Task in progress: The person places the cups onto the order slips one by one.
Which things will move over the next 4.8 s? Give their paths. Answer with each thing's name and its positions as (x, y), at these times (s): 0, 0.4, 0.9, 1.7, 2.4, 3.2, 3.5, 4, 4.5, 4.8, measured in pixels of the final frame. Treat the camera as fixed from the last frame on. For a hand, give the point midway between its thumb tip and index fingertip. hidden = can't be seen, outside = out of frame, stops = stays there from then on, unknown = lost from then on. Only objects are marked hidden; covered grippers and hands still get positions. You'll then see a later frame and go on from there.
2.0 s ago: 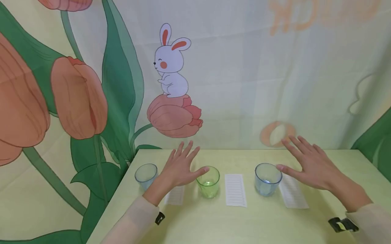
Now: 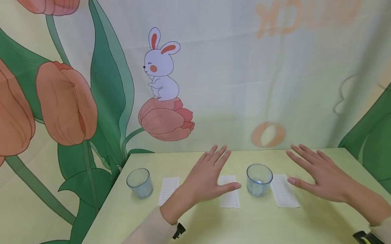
wide blue glass cup: (259, 180) (259, 180) (259, 180) (260, 179) (260, 179) (263, 178) (272, 175) (283, 177) stops
left hand: (232, 163) (245, 168) (252, 169) (255, 170) (256, 169) (259, 168) (267, 167) (277, 168) stops
right hand: (281, 163) (281, 173) (283, 185) (283, 189) stops

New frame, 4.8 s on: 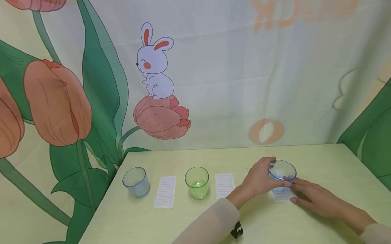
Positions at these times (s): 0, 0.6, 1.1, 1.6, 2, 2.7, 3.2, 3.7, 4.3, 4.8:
left hand: (276, 166) (276, 168) (272, 166) (251, 161) (220, 159) (199, 166) (196, 172) stops
right hand: (280, 186) (280, 186) (287, 177) (284, 166) (261, 171) (239, 181) (233, 183) (231, 186) stops

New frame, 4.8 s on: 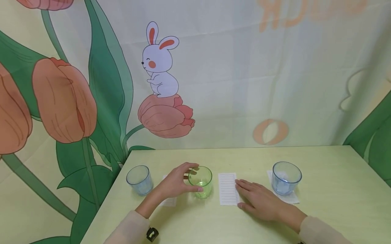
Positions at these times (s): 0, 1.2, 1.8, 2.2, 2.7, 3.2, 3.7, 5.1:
green glass cup: (200, 182) (228, 180) stops
left hand: (201, 172) (225, 169) (226, 170) (226, 170) (226, 170) (226, 171) (219, 167) (162, 153)
right hand: (234, 189) (234, 188) (234, 189) (234, 188) (234, 188) (235, 187) (239, 177) (207, 173)

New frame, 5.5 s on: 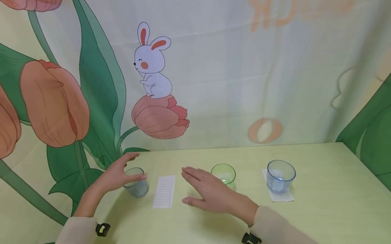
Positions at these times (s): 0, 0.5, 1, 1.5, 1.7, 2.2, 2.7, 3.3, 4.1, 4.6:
small grey-blue glass cup: (136, 183) (136, 183) (135, 182) (135, 182) (135, 182) (138, 181) (154, 180) (160, 182) stops
left hand: (147, 162) (141, 169) (141, 172) (140, 172) (140, 172) (142, 172) (159, 171) (164, 173) stops
right hand: (184, 181) (176, 186) (173, 189) stops

